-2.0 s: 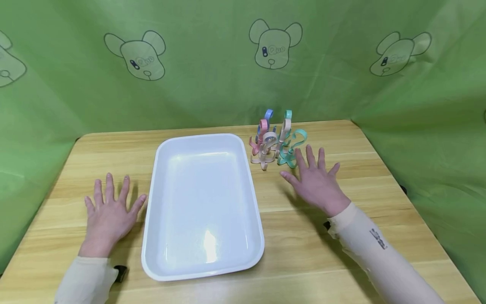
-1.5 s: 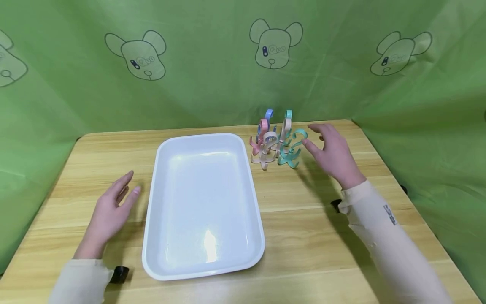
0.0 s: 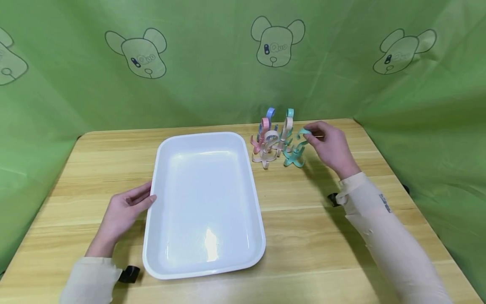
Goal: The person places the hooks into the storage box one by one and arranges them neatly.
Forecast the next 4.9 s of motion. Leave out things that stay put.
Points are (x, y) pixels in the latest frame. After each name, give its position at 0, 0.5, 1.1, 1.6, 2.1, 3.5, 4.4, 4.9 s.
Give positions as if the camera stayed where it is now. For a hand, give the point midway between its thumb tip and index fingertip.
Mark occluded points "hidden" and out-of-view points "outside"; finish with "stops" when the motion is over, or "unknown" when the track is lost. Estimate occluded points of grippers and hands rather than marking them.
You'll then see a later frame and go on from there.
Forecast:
mint green four-prong hook: (296, 149) (302, 151) (294, 150) (277, 149) (255, 147) (214, 151) (191, 159) (186, 162)
right hand: (315, 131) (319, 130) (313, 128) (293, 126) (266, 123) (222, 131) (196, 142) (190, 145)

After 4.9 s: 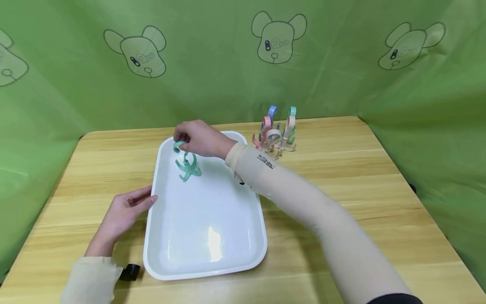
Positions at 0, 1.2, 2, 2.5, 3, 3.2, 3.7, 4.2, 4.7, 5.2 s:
beige four-prong hook: (270, 145) (270, 145) (270, 145) (270, 145) (270, 145) (270, 145) (268, 151) (270, 151) (269, 144) (259, 136)
right hand: (190, 145) (217, 135) (264, 128) (285, 128) (284, 132) (282, 134) (285, 135) (285, 134) (284, 126) (273, 117)

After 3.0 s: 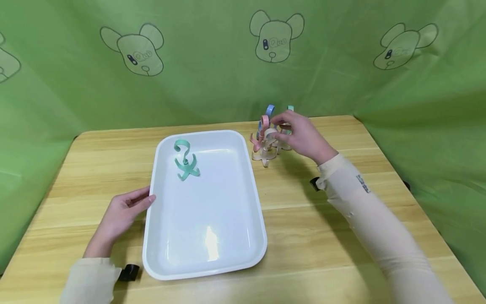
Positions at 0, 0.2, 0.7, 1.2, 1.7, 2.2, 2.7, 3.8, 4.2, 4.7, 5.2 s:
beige four-prong hook: (267, 149) (267, 149) (267, 149) (269, 149) (268, 142) (258, 135) (242, 135) (221, 148) (221, 152) stops
right hand: (282, 131) (280, 133) (283, 134) (283, 133) (283, 125) (271, 116) (252, 115) (229, 130) (229, 135) (231, 138) (233, 139)

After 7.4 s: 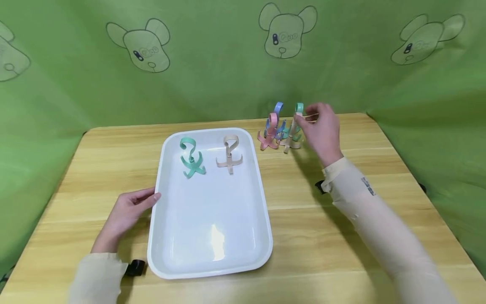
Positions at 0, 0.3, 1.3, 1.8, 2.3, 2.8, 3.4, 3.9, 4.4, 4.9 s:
beige four-prong hook: (292, 133) (292, 133) (302, 132) (305, 130) (306, 128) (299, 132) (288, 139) (270, 140) (251, 144) (232, 150)
right hand: (312, 114) (310, 118) (322, 112) (321, 108) (325, 104) (318, 107) (303, 113) (282, 119) (261, 124) (238, 131)

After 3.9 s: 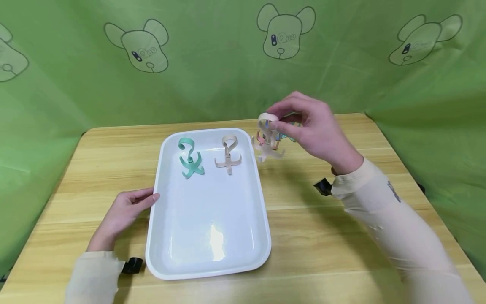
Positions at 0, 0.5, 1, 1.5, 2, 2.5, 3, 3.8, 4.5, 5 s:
beige four-prong hook: (268, 141) (249, 144) (230, 151) (209, 164) (197, 175) (193, 183) stops
right hand: (280, 120) (259, 125) (236, 131) (216, 143) (204, 156) (198, 167) (198, 167) (223, 147) (267, 121) (297, 104)

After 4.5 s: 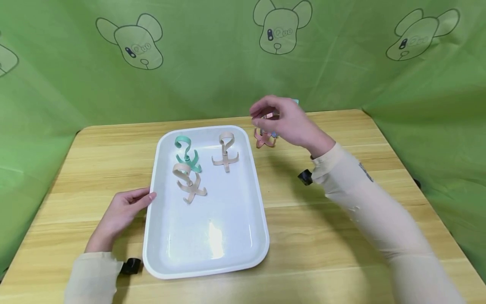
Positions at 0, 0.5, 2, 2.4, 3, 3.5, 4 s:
mint green four-prong hook: (295, 102) (295, 102) (290, 121) (293, 121) (302, 121) (304, 120) (296, 126)
right hand: (263, 118) (294, 100) (305, 105) (308, 105) (317, 102) (321, 101) (313, 107)

